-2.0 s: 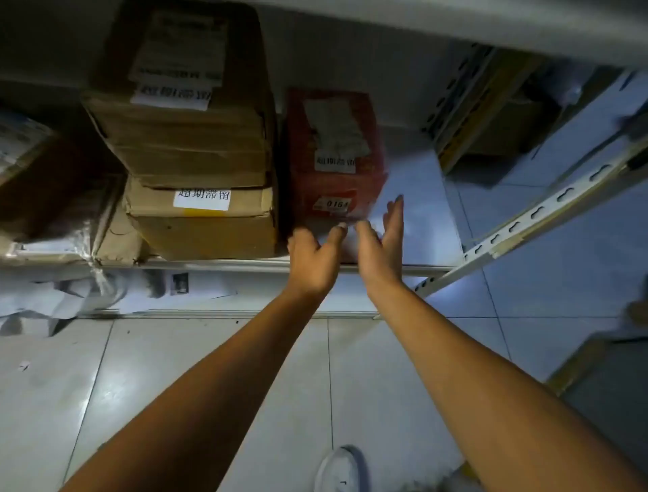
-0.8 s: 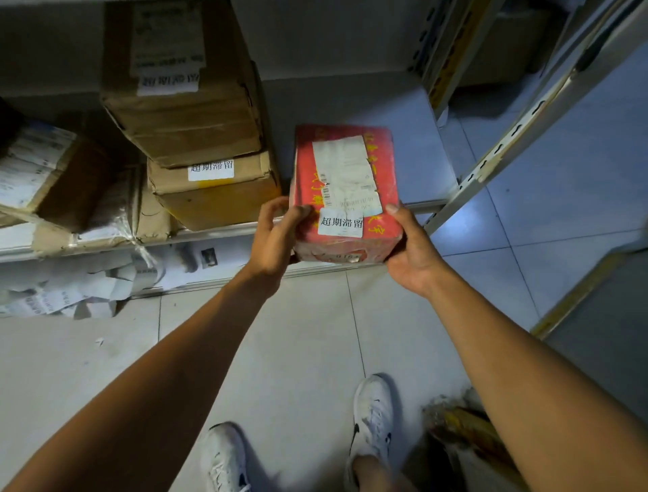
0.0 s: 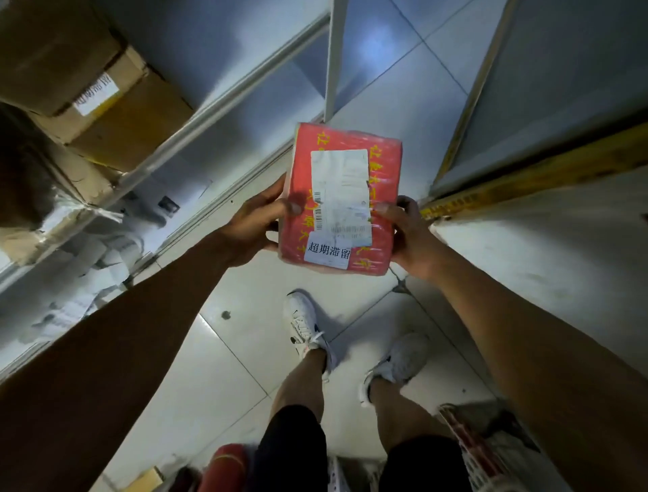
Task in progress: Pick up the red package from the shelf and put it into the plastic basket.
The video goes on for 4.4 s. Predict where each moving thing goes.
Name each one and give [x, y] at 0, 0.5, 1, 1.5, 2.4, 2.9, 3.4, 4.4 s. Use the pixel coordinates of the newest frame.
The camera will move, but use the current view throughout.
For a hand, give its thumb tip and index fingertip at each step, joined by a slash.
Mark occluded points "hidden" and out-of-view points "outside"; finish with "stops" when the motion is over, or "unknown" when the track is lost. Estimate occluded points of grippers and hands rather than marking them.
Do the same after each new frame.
red package: [341, 199] [444, 321] [564, 433] outside outside outside outside outside
left hand: [300, 215]/[308, 184] [401, 322]/[404, 273] [539, 429]/[528, 364] outside outside outside outside outside
right hand: [371, 210]/[380, 207] [466, 343]/[455, 318] [568, 453]/[535, 415] outside outside outside outside outside

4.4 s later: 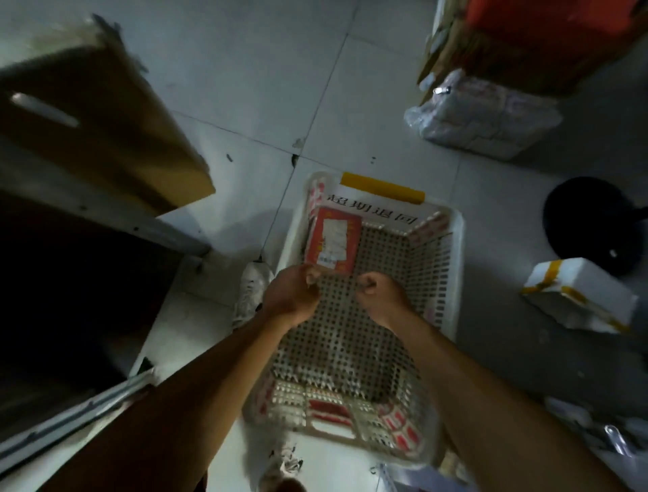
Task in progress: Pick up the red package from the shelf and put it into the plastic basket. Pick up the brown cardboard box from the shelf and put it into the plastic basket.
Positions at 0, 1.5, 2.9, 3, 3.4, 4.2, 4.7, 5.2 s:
left hand: [311, 282]/[322, 276] outside unknown
right hand: [355, 290]/[357, 283] outside unknown

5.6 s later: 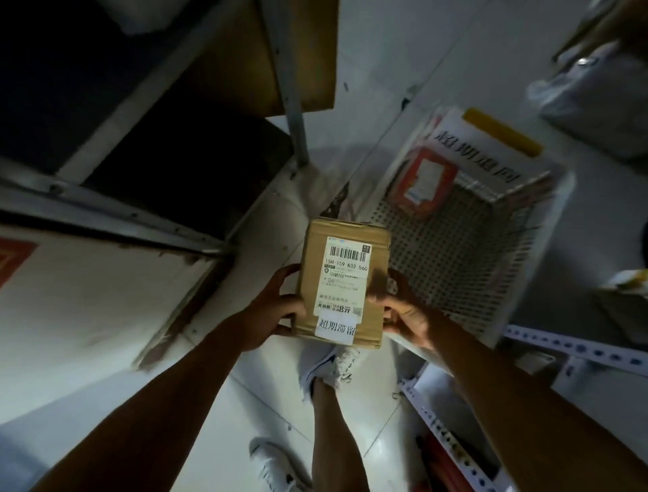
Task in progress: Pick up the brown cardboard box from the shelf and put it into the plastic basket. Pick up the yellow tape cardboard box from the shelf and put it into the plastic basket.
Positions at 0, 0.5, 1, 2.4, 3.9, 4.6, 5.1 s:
brown cardboard box: [343, 283] [412, 268] [405, 249] [394, 230] [391, 225] stops
left hand: [305, 313]/[307, 267] [406, 270]/[402, 237] [404, 234]/[403, 237] [388, 243]/[395, 244] outside outside outside
right hand: [362, 306]/[372, 271] [439, 287]/[448, 263] [425, 253]/[438, 245] [409, 246]/[411, 237] [152, 487]/[125, 479] outside outside

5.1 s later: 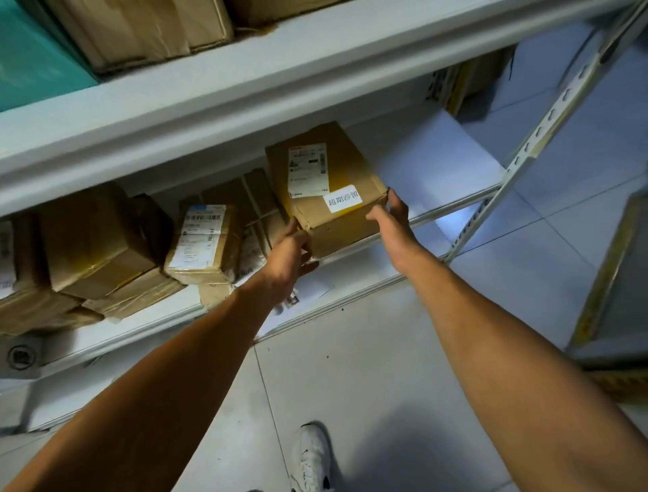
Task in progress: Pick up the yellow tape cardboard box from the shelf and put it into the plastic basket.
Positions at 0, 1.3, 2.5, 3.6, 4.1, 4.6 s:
cardboard box with yellow tape: [326, 188] [364, 272] outside outside outside outside
left hand: [308, 245]/[300, 219] [343, 243]/[336, 262] outside unknown
right hand: [366, 214]/[368, 195] [407, 260]/[396, 261] outside unknown

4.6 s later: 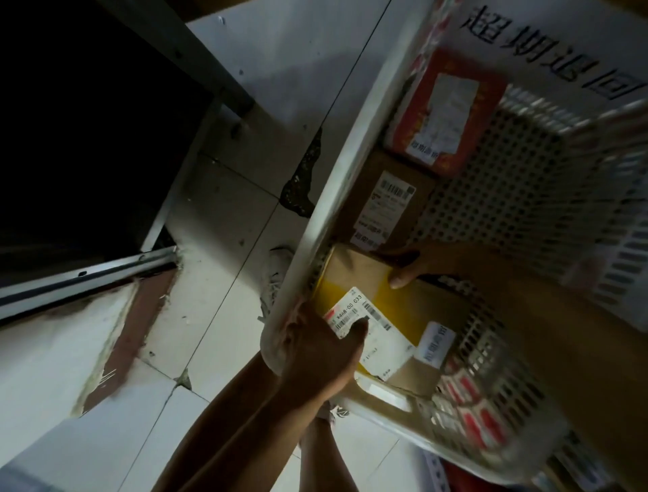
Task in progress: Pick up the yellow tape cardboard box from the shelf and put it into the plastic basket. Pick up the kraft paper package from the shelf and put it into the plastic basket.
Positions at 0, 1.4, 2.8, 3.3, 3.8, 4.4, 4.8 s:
cardboard box with yellow tape: [390, 320] [364, 293] outside hidden hidden hidden hidden
left hand: [362, 316]/[309, 300] [358, 336]/[347, 309] outside outside outside outside outside
right hand: [377, 280]/[372, 250] [382, 283]/[406, 292] outside outside outside outside outside

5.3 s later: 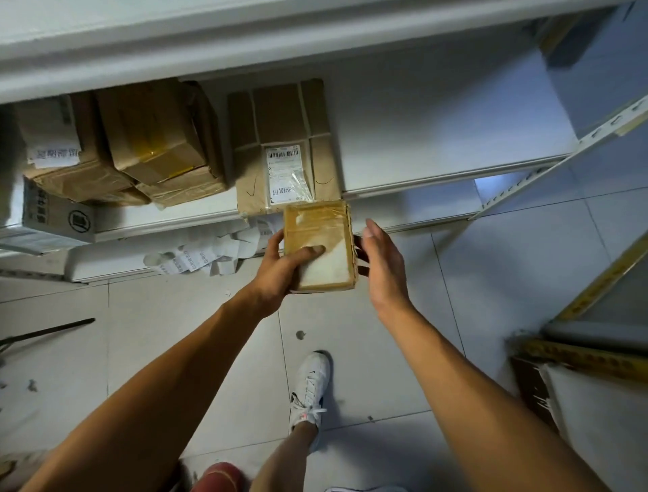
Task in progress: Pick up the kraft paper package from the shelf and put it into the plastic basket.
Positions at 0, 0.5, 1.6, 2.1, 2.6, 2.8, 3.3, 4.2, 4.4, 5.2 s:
small tape-wrapped box with blue and white label: [320, 246] [332, 238] [403, 140] [403, 140] [403, 140] [403, 140] [403, 140] hidden hidden hidden
kraft paper package tied with string: [283, 147] [283, 147] [286, 150] [284, 182] [288, 264] [311, 294] [435, 399] outside outside outside
left hand: [318, 248]/[299, 230] [308, 248]/[327, 253] [279, 212]/[280, 217] [251, 239]/[251, 235] [252, 270]/[257, 272] [281, 289]/[274, 280] [416, 376]/[415, 359] outside outside outside
right hand: [359, 230]/[364, 222] [347, 227]/[346, 229] [373, 190]/[403, 183] [326, 215]/[328, 225] [314, 275]/[324, 256] [342, 320]/[354, 293] [477, 446]/[482, 439] outside outside outside

